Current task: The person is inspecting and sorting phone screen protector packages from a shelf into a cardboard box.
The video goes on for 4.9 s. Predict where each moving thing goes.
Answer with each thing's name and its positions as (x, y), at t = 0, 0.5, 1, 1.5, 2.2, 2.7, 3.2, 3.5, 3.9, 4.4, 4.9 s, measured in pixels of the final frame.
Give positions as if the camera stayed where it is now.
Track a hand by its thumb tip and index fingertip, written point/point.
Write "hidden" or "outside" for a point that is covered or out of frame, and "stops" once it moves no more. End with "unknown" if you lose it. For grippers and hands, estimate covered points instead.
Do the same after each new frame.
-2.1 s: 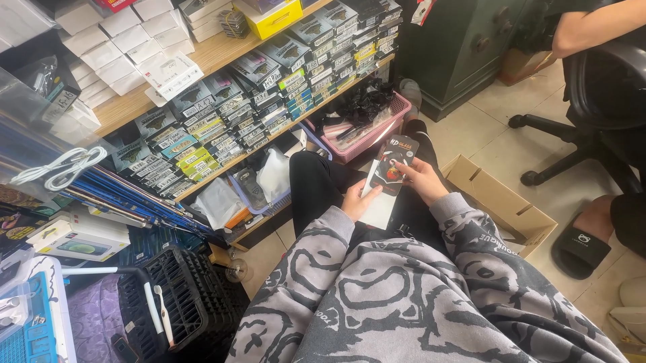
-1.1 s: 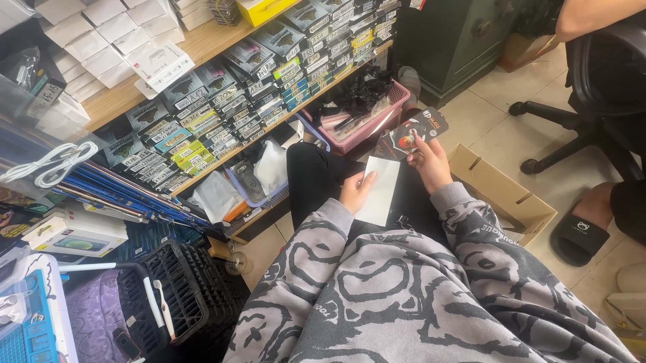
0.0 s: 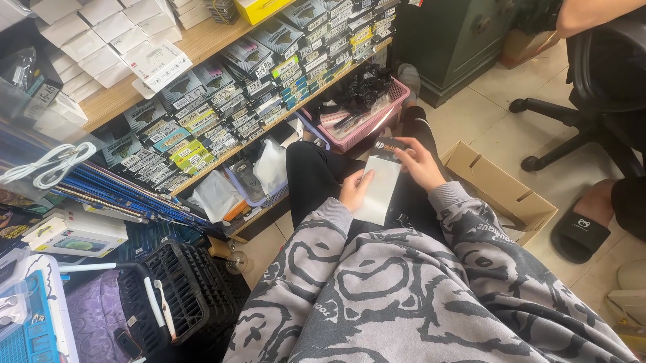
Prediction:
white protector sleeve: (378, 191) (373, 188) (379, 191) (385, 193) (385, 192) (386, 191) (388, 190) (389, 192) (389, 187) (406, 182) (419, 152)
white protector sleeve: hidden hidden hidden hidden (477, 227) (477, 227) (467, 224) (463, 222) (458, 214) (463, 210) (478, 141)
left hand: (375, 172)/(379, 173) (368, 166)/(373, 169) (382, 174)/(379, 174) (390, 178)/(378, 174) (391, 176)/(386, 179) (393, 175)/(388, 177) (393, 176)/(387, 180) (395, 177)/(389, 182) (392, 174)/(387, 183) (400, 174)/(408, 177) (410, 135)/(434, 163)
right hand: (396, 150)/(396, 139) (382, 160)/(380, 157) (405, 147)/(399, 145) (494, 187)/(494, 189) (491, 228)/(509, 219) (480, 234)/(496, 235) (469, 236)/(477, 236) (463, 229)/(471, 230) (456, 218)/(464, 224) (464, 224)/(470, 225) (507, 174)/(498, 166)

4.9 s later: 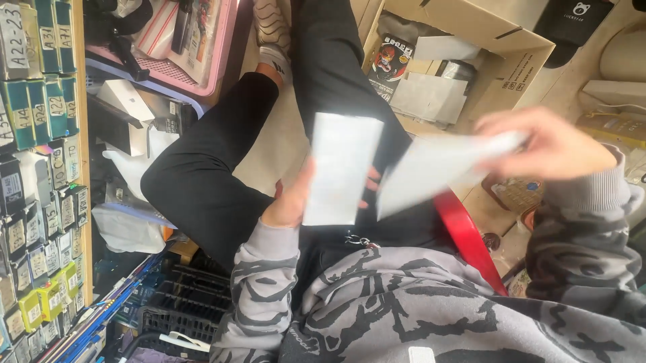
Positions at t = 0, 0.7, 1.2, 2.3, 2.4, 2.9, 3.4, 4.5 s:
white protector sleeve: (340, 169) (371, 195) (378, 185) (361, 204) (343, 246) (346, 219) (338, 200) (323, 200)
white protector sleeves: (429, 98) (429, 98) (408, 100) (392, 228) (353, 235) (326, 211) hidden hidden
white protector sleeve: (446, 48) (446, 48) (446, 48) (446, 48) (446, 48) (446, 48) (437, 49) (478, 83)
left hand: (314, 159)/(370, 158) (374, 213)/(385, 144) (383, 203)/(398, 143) (354, 187)/(407, 184) (370, 226)/(411, 184) (372, 226)/(390, 173) (339, 214)/(368, 154) (309, 175)/(334, 146)
right hand: (490, 176)/(475, 162) (429, 77)/(442, 66) (409, 100)/(428, 91) (442, 224)/(397, 215) (376, 235)/(365, 223) (339, 184)/(314, 158) (426, 50)/(432, 46) (457, 84)/(464, 33)

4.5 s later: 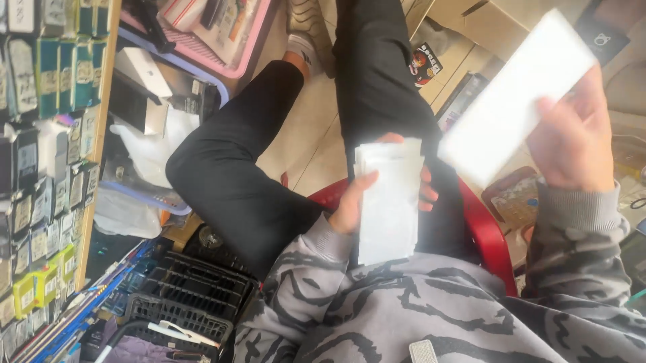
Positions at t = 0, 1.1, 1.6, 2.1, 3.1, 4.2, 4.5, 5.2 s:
white protector sleeve: (517, 98) (356, 179) (360, 181) (363, 174) (272, 202) (49, 140) (48, 143) (33, 116)
black HD Glass box: (424, 67) (424, 67) (424, 67) (430, 61) (535, 44) (155, 80) (171, 107) (171, 128)
left hand: (379, 175)/(402, 147) (329, 162)/(336, 120) (342, 162)/(353, 129) (342, 152)/(352, 118) (197, 195)/(242, 167) (42, 155)/outside (25, 151)/outside outside
right hand: (537, 100)/(553, 49) (370, 272)/(359, 222) (440, 142)/(425, 142) (417, 77)/(413, 60) (446, 70)/outside (198, 158)/(124, 24) (211, 173)/(138, 74) (193, 196)/(120, 60)

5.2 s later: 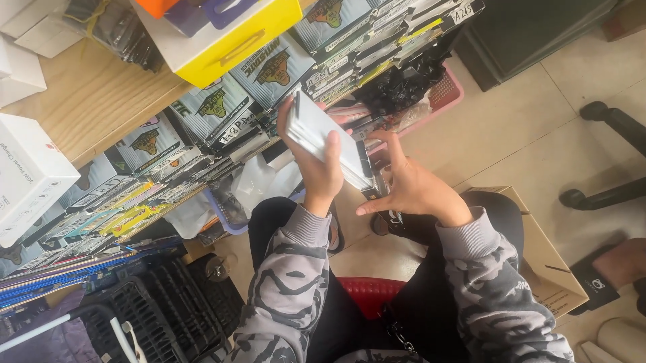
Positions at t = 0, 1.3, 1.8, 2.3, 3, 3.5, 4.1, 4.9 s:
black HD Glass box: (378, 182) (405, 178) (407, 160) (418, 140) (442, 143) (451, 127) (401, 127) (391, 127)
left hand: (335, 135)/(284, 98) (383, 147)/(394, 116) (417, 161)/(381, 100) (410, 193)/(386, 107) (422, 185)/(415, 126) (406, 164)/(396, 114) (359, 140)/(344, 123) (386, 146)/(350, 125)
right hand: (352, 221)/(369, 140) (395, 137)/(392, 110) (412, 111)/(417, 85) (463, 105)/(439, 91) (478, 115)/(463, 118) (520, 113)/(506, 110) (477, 104)/(487, 89) (438, 119)/(442, 92)

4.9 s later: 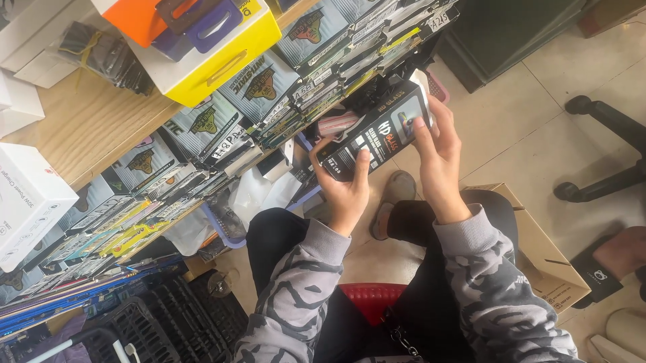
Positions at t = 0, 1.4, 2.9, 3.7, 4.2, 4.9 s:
black HD Glass box: (376, 131) (375, 129) (394, 143) (390, 150) (396, 138) (387, 129)
left hand: (373, 150)/(336, 132) (355, 139)/(336, 133) (371, 149)/(389, 152) (371, 148)/(389, 153) (368, 142)/(376, 142) (379, 141)/(347, 126)
right hand: (420, 121)/(422, 96) (430, 107)/(430, 90) (384, 157)/(413, 122) (379, 160)/(398, 121) (431, 148)/(420, 102) (444, 114)/(432, 88)

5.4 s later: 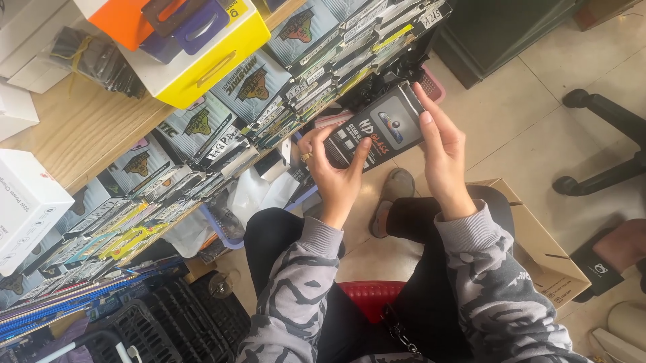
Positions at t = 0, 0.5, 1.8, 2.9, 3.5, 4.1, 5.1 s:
black HD Glass box: (376, 129) (377, 129) (383, 134) (382, 132) (387, 136) (407, 127) (498, 254)
left hand: (368, 142)/(336, 125) (370, 140)/(338, 124) (370, 146)/(347, 134) (365, 140)/(347, 130) (365, 139)/(354, 133) (369, 143)/(394, 131) (401, 159)/(404, 154)
right hand: (426, 114)/(418, 88) (428, 112)/(421, 88) (421, 112)/(414, 92) (403, 125)/(424, 108) (410, 124)/(405, 96) (407, 120)/(426, 117) (503, 256)/(521, 251)

